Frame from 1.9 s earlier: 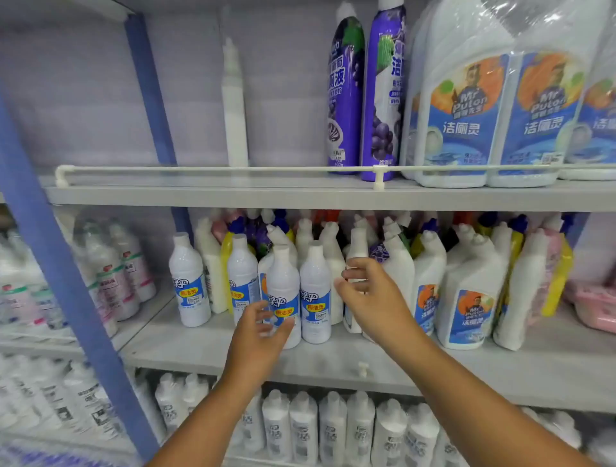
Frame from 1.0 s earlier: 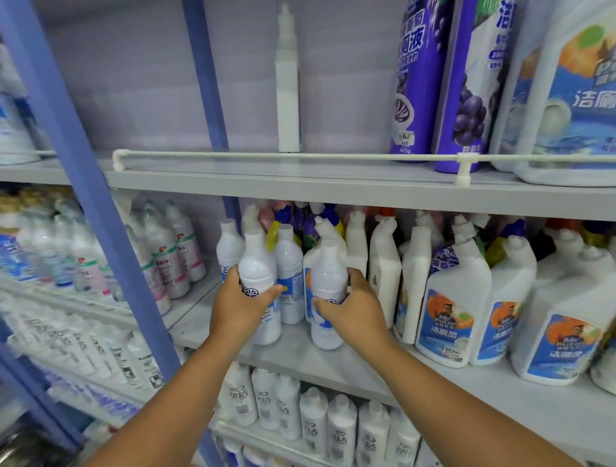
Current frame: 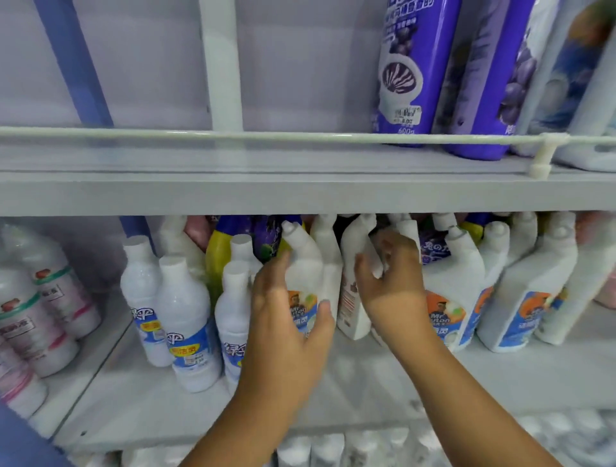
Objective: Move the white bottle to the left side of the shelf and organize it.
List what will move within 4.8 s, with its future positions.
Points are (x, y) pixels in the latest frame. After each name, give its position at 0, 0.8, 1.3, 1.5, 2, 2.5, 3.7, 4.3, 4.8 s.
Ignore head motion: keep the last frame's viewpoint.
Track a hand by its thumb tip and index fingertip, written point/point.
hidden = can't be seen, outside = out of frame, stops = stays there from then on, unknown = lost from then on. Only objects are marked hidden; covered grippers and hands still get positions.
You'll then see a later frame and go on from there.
white angled-neck cleaner bottle: (300, 284) (325, 335) (128, 368) (134, 346) (151, 349) stops
white angled-neck cleaner bottle: (358, 277) (366, 313) (290, 317) (280, 312) (275, 303) stops
white angled-neck cleaner bottle: (404, 246) (404, 246) (404, 246) (404, 246) (404, 246) (412, 288) (415, 298) (396, 288) (368, 273)
blue spray bottle with red trigger: hidden (372, 252) (372, 252) (372, 252) (372, 252) (362, 246) (357, 277) (372, 337) (367, 328)
left hand: (323, 302)/(291, 254) (350, 331)/(325, 294) (148, 327)/(118, 321) (153, 306)/(119, 297) (292, 330)/(280, 304) (373, 241)/(360, 217) (363, 231)/(346, 228) (377, 306)/(343, 294) (379, 354)/(367, 305)
right hand: (357, 253)/(370, 233) (357, 314)/(374, 290) (278, 318)/(291, 285) (266, 315)/(280, 291) (344, 284)/(344, 272) (392, 257)/(410, 228) (405, 269)/(423, 246) (393, 300)/(408, 300) (450, 294)/(444, 286)

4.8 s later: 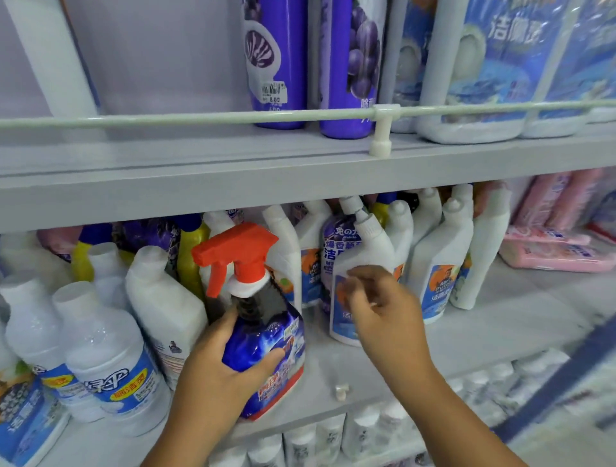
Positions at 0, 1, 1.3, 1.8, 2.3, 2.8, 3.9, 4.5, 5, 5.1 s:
white angled-neck cleaner bottle: (438, 262) (438, 262) (438, 262) (438, 262) (443, 262) (550, 305) (222, 327) (256, 332) stops
white angled-neck cleaner bottle: (481, 248) (481, 248) (481, 248) (479, 246) (499, 252) (532, 269) (274, 291) stops
white angled-neck cleaner bottle: (425, 217) (425, 217) (425, 217) (425, 217) (425, 217) (425, 217) (425, 217) (425, 217) (468, 244) (480, 242)
white angled-neck cleaner bottle: (462, 202) (462, 202) (462, 202) (462, 202) (462, 202) (462, 202) (462, 202) (462, 202) (494, 242) (509, 241)
blue spray bottle with red trigger: (260, 332) (318, 318) (386, 293) (413, 297) (407, 294) stops
left hand: (283, 354)/(262, 306) (340, 348)/(310, 301) (405, 328)/(379, 271) (424, 314)/(370, 288) (465, 252)/(421, 237) (567, 315)/(550, 278) (257, 337)/(199, 330) (499, 221)/(456, 199) (493, 216)/(454, 229) (509, 226)/(463, 245)
right hand: (351, 281)/(346, 274) (350, 298)/(340, 299) (487, 253)/(486, 244) (467, 251)/(481, 224) (504, 263)/(509, 241) (530, 295)/(528, 270) (283, 330)/(290, 299) (458, 239)/(466, 219) (473, 231)/(469, 225) (490, 237)/(494, 224)

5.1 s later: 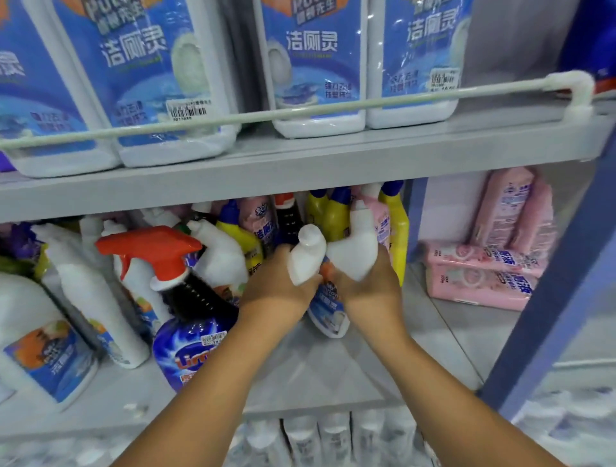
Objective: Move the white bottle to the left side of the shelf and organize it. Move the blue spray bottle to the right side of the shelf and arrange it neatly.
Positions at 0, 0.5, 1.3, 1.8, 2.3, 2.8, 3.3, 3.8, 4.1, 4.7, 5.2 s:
white angled-neck cleaner bottle: (303, 270) (354, 270) stops
white angled-neck cleaner bottle: (345, 270) (410, 264) (413, 253) stops
blue spray bottle with red trigger: (188, 323) (188, 323) (188, 323) (190, 323) (192, 326) (220, 357) outside outside outside outside outside
blue spray bottle with red trigger: (287, 221) (287, 221) (283, 251) (281, 272) (274, 327) (316, 339) (454, 447) outside outside outside outside
left hand: (318, 254)/(308, 270) (372, 252)/(354, 235) (197, 318)/(201, 304) (192, 324)/(186, 300) (210, 355)/(194, 304) (238, 392)/(204, 345) outside/(270, 463) outside outside outside outside
right hand: (336, 263)/(342, 248) (403, 262)/(419, 239) (261, 218)/(280, 200) (263, 234)/(278, 235) (264, 323)/(278, 293) (307, 376)/(326, 324) outside/(460, 415) outside outside outside outside

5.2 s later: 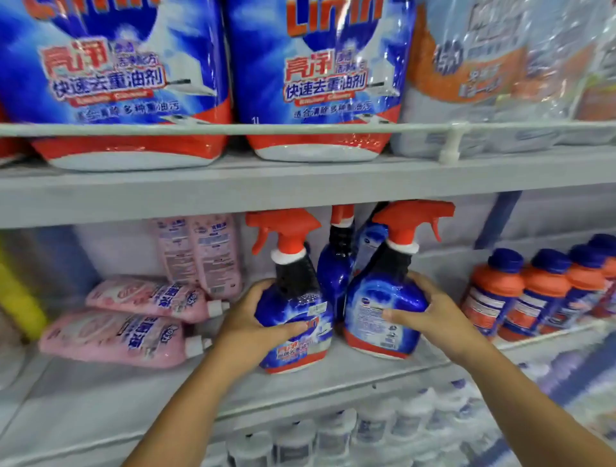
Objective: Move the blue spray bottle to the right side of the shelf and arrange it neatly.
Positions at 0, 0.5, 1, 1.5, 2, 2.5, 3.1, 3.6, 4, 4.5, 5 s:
pink cleaner bottle: (120, 339) (120, 339) (124, 340) (135, 344) (191, 303) (201, 303) (197, 317) outside outside outside outside
pink cleaner bottle: (154, 299) (154, 299) (154, 299) (154, 299) (154, 299) (143, 318) (123, 313) outside outside outside outside
left hand: (305, 331)/(286, 291) (203, 355)/(194, 336) (144, 372)/(161, 317) (169, 365)/(160, 318) (168, 269)/(166, 255) (181, 343)/(188, 292) (151, 317)/(98, 282) unknown
right hand: (385, 322)/(393, 283) (376, 331)/(376, 322) (182, 361)/(176, 363) (187, 338)/(181, 339) (184, 333)/(192, 315) (192, 333)/(206, 312) (184, 346)/(198, 317) outside outside outside outside

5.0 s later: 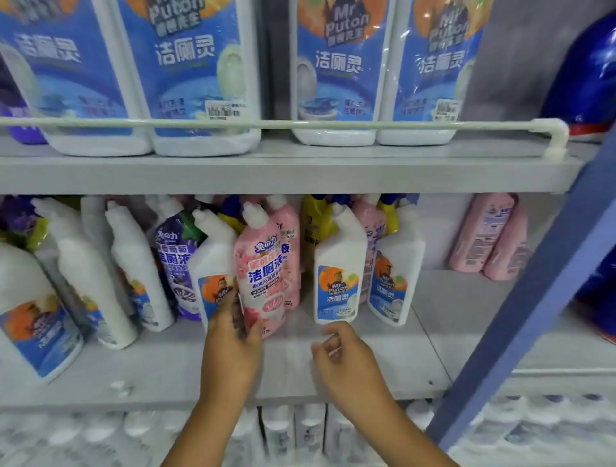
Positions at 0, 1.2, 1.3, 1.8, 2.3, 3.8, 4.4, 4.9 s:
pink cleaner bottle: (261, 272) hidden hidden hidden hidden (271, 228) (271, 228) hidden
pink cleaner bottle: (481, 233) (481, 233) (487, 237) (460, 247) (476, 255) (239, 304) (244, 279) (244, 279)
pink cleaner bottle: (510, 246) (510, 246) (515, 241) (502, 250) (527, 267) (298, 293) (292, 275) (292, 275)
left hand: (260, 320)/(239, 292) (574, 259)/(532, 254) (553, 248)/(515, 245) (505, 232)/(478, 237) (531, 259)/(504, 252) (261, 326)/(243, 315) (275, 338)/(247, 325) (475, 415)/(439, 388)
right hand: (314, 343)/(319, 333) (570, 267)/(572, 261) (556, 258)/(556, 254) (512, 234)/(512, 236) (541, 277)/(553, 266) (290, 322)/(301, 291) (311, 333)/(323, 313) (512, 426)/(509, 390)

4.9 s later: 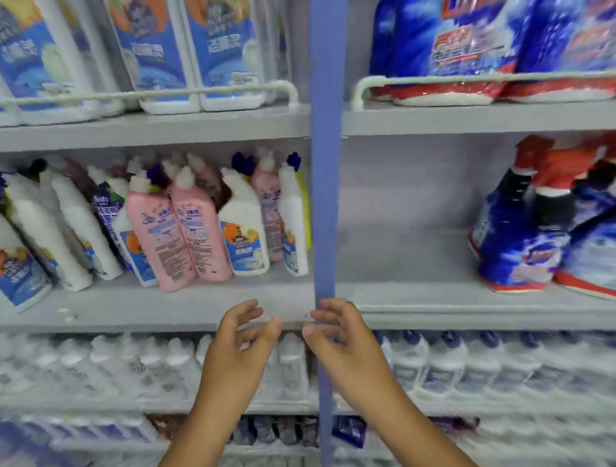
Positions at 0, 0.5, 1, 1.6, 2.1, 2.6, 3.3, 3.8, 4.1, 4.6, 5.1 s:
blue spray bottle with red trigger: (531, 231) (531, 231) (531, 231) (530, 236) (521, 242) (428, 246) (383, 244) stops
blue spray bottle with red trigger: (592, 246) (592, 246) (592, 246) (613, 241) (600, 245) (512, 242) (441, 231) stops
blue spray bottle with red trigger: (572, 209) (572, 209) (572, 209) (572, 209) (572, 209) (572, 209) (572, 209) (572, 209) (568, 220) (585, 231) (590, 229)
blue spray bottle with red trigger: (597, 200) (597, 200) (597, 200) (597, 200) (597, 200) (597, 200) (597, 200) (591, 212) (606, 218) outside outside
left hand: (277, 316)/(263, 300) (494, 344)/(479, 320) (558, 272)/(539, 252) (557, 227)/(549, 215) (553, 229)/(546, 220) (457, 225)/(454, 220) (441, 214)/(437, 203) (582, 212)/(572, 192) (586, 200)/(559, 188) (581, 222)/(596, 201) (590, 221)/(602, 199)
right hand: (306, 324)/(318, 302) (582, 355)/(587, 334) outside outside outside (518, 253)/(531, 217) (482, 236)/(486, 224) (593, 196)/(601, 190) (601, 195)/(607, 193) outside outside

